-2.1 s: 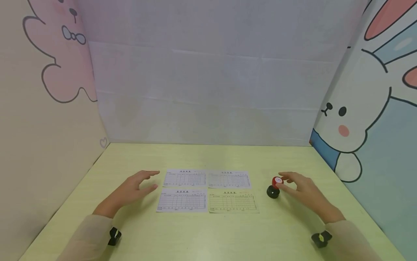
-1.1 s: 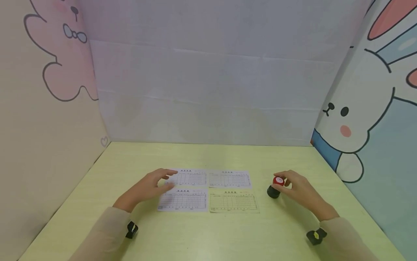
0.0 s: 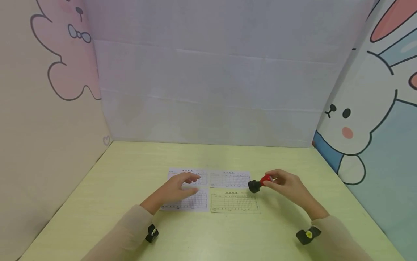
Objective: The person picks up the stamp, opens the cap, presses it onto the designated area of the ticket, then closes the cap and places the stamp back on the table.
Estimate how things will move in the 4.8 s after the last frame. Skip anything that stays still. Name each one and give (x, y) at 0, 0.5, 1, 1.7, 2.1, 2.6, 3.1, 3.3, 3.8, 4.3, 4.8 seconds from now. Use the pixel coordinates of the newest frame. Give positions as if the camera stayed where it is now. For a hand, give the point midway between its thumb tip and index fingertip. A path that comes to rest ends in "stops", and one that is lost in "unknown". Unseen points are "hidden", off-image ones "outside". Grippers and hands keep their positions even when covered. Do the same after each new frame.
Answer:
red-handled black stamp: (260, 183) (247, 187) (239, 187) (233, 185) (232, 183) (232, 184) (233, 184) (235, 182) (236, 182) stops
round black stamp cap: hidden hidden hidden hidden hidden hidden (219, 181) (217, 180) (216, 179) (211, 178) (205, 175)
left hand: (198, 184) (210, 184) (219, 187) (223, 182) (223, 182) (223, 182) (221, 181) (220, 180) (217, 180) (212, 179) (205, 175)
right hand: (264, 179) (253, 184) (245, 187) (239, 185) (237, 183) (237, 184) (239, 183) (239, 182) (241, 182) stops

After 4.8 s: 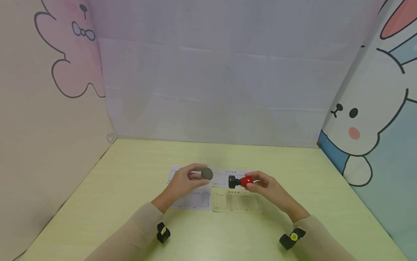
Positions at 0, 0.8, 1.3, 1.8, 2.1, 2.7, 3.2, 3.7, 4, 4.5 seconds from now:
red-handled black stamp: (241, 182) (244, 181) (246, 181) (246, 181) (246, 182) (247, 182) (247, 181) (250, 183) stops
round black stamp cap: (207, 174) (185, 172) (168, 172) (157, 176) (154, 178) (146, 184) (140, 188) stops
left hand: (207, 175) (185, 172) (168, 173) (157, 176) (154, 178) (145, 184) (139, 189) (139, 190) (140, 186) (151, 178)

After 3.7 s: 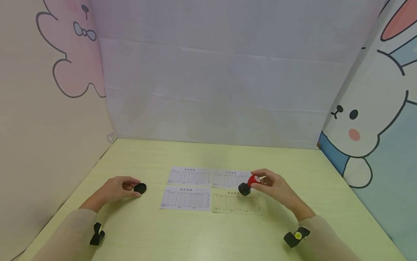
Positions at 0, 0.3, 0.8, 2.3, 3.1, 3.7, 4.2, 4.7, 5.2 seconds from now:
red-handled black stamp: (250, 184) (252, 186) (251, 185) (251, 187) (239, 183) (227, 175) (218, 175) (210, 174) (204, 172)
left hand: (139, 190) (140, 186) (151, 178) (172, 174) stops
right hand: (251, 181) (251, 181) (251, 182) (250, 183) (238, 177) (226, 169) (215, 169) (206, 168) (200, 167)

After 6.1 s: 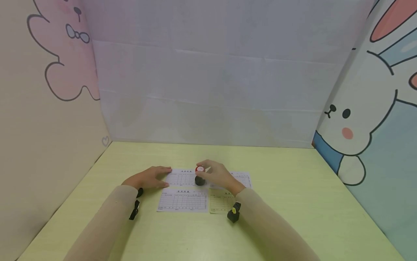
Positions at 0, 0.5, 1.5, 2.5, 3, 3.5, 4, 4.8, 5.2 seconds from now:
red-handled black stamp: (200, 175) (200, 176) (200, 176) (200, 176) (200, 176) (200, 177) (200, 176) (203, 172) (207, 168)
right hand: (195, 169) (196, 169) (195, 171) (195, 171) (196, 171) (196, 171) (196, 170) (200, 165) (205, 161)

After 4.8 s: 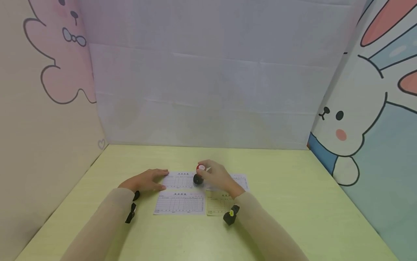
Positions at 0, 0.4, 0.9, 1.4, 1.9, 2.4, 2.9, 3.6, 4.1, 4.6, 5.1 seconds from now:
red-handled black stamp: (199, 174) (204, 170) (215, 168) (222, 166) (228, 166) (232, 169) (237, 171) (240, 177) stops
right hand: (197, 167) (202, 163) (211, 161) (219, 160) (225, 161) (229, 163) (234, 165) (236, 171) (236, 172) stops

